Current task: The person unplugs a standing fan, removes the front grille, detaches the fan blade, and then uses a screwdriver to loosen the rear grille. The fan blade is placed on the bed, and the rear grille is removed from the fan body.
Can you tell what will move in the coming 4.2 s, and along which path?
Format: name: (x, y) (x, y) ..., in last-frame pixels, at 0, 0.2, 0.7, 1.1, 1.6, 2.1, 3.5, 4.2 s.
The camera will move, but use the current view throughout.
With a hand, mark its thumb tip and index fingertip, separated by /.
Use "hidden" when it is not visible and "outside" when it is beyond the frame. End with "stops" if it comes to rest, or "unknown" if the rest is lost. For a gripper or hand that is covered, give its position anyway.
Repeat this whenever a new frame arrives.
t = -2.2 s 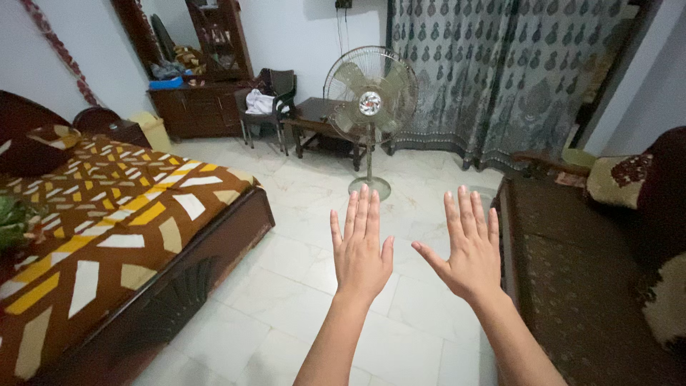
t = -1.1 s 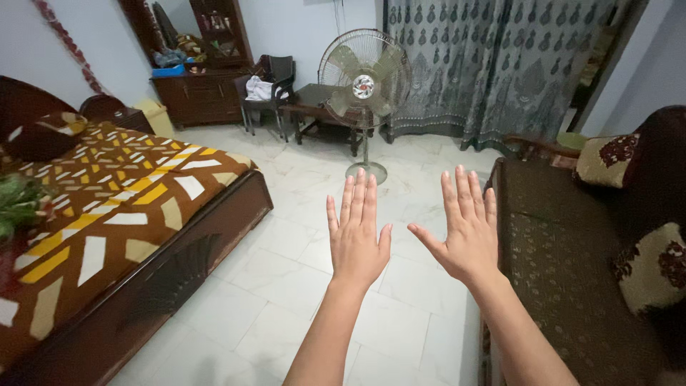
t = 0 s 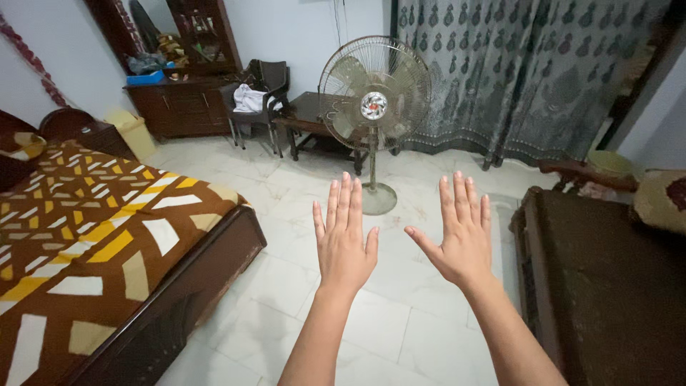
left hand: (377, 229)/(355, 180) (380, 183)/(361, 138) (361, 116)/(346, 79) (353, 79)/(341, 48) (348, 63)/(339, 36) (345, 40)/(338, 16) (300, 4)/outside (309, 2)/outside
right hand: (408, 229)/(446, 177) (408, 179)/(443, 133) (396, 108)/(422, 74) (382, 78)/(405, 51) (373, 61)/(393, 39) (363, 42)/(378, 23) outside outside

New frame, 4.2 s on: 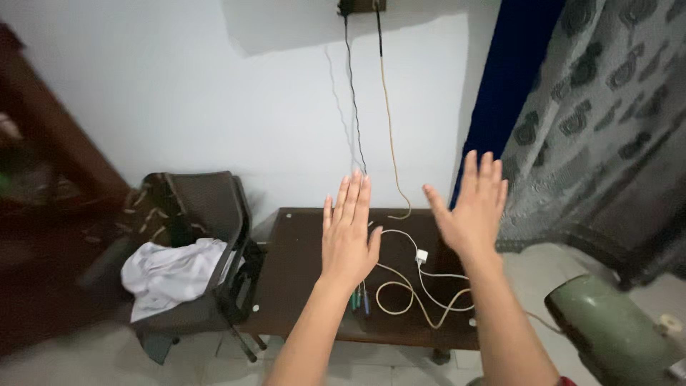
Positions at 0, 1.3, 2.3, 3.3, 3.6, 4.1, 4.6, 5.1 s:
beige power cord with green plug: (401, 198) (401, 198) (386, 91) (418, 203) (457, 200) (497, 199) (583, 136) (541, 191)
left hand: (378, 228)/(365, 179) (361, 69)/(358, 30) (357, 63)/(357, 26) (422, 92)/(430, 95) (430, 130)/(433, 130) (456, 163)/(454, 169) (494, 169)/(497, 180) (536, 177)/(535, 196)
right hand: (427, 189)/(476, 153) (378, 47)/(395, 23) outside/(398, 2) (406, 214)/(406, 219) (457, 215)/(453, 221) (490, 197)/(491, 206) (590, 228)/(565, 228) (527, 227)/(511, 210)

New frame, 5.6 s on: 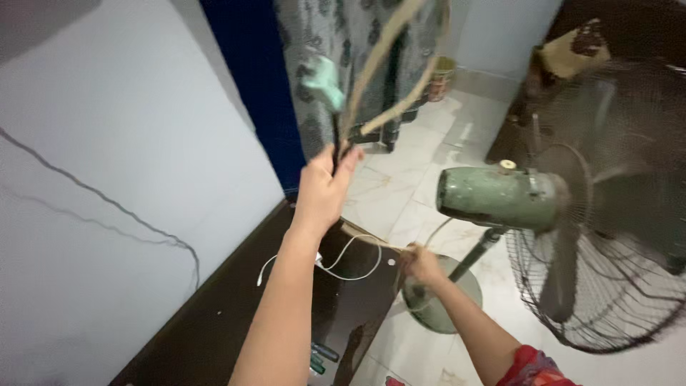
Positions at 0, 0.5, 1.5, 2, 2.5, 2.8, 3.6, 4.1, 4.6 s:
beige power cord with green plug: (359, 134) (320, 245) (297, 296) (282, 300) (418, 240) stops
left hand: (355, 156)/(355, 160) (292, 245)/(289, 243) (281, 295)/(259, 266) (295, 282)/(286, 251) (381, 231)/(387, 192) (506, 250)/(535, 203) outside outside outside
right hand: (399, 246)/(401, 244) (301, 227)/(295, 231) (325, 279)/(314, 265) (319, 281)/(320, 257) (397, 224)/(411, 195) (525, 246)/(568, 219) outside outside outside

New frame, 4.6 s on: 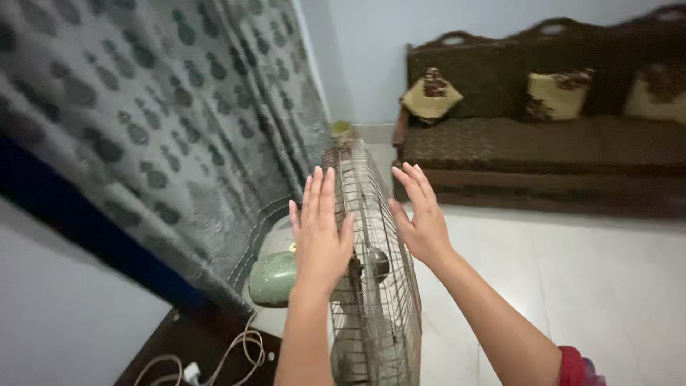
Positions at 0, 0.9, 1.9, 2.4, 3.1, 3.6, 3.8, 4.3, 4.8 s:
left hand: (353, 214)/(329, 170) (356, 188)/(331, 159) (340, 144)/(330, 147) (339, 143)/(333, 151) (338, 140)/(321, 132) (355, 204)/(331, 221) (356, 226)/(330, 249) (347, 242)/(325, 254) (345, 244)/(332, 254)
right hand: (390, 202)/(396, 169) (361, 149)/(356, 122) (361, 154)/(338, 130) (357, 157)/(337, 140) (355, 159)/(337, 141) (361, 152)/(340, 122) (374, 175)/(345, 144) (362, 211)/(329, 189) (386, 229)/(334, 193)

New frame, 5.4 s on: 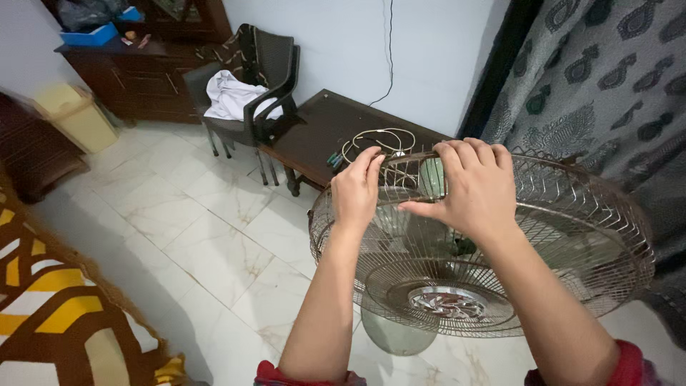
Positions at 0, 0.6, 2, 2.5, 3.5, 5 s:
left hand: (379, 156)/(376, 148) (354, 169)/(348, 149) (307, 204)/(310, 201) (304, 195)/(305, 193) (293, 195)/(292, 188) (428, 187)/(418, 129)
right hand: (401, 210)/(444, 145) (401, 210)/(445, 149) (328, 216)/(336, 156) (325, 203)/(328, 150) (332, 210)/(333, 155) (377, 245)/(377, 219)

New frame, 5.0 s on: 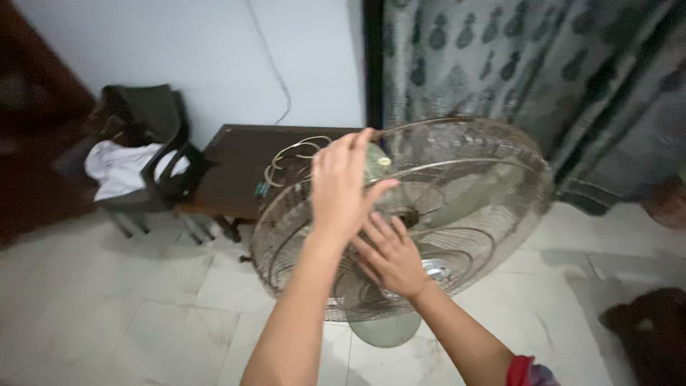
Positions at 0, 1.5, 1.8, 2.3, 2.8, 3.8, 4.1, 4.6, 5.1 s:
left hand: (396, 182)/(365, 129) (534, 168)/(531, 108) (542, 166)/(536, 108) (545, 168)/(536, 114) (541, 169)/(537, 113) (554, 151)/(559, 100) (563, 156)/(569, 104) (585, 195)/(591, 127) (585, 196)/(591, 130)
right hand: (360, 257)/(352, 232) (538, 177)/(536, 164) (543, 169)/(541, 166) (592, 156)/(565, 166) (568, 174)/(552, 156) (516, 217)/(501, 232) (519, 221)/(502, 222) (516, 214)/(503, 221) (519, 218)/(502, 215)

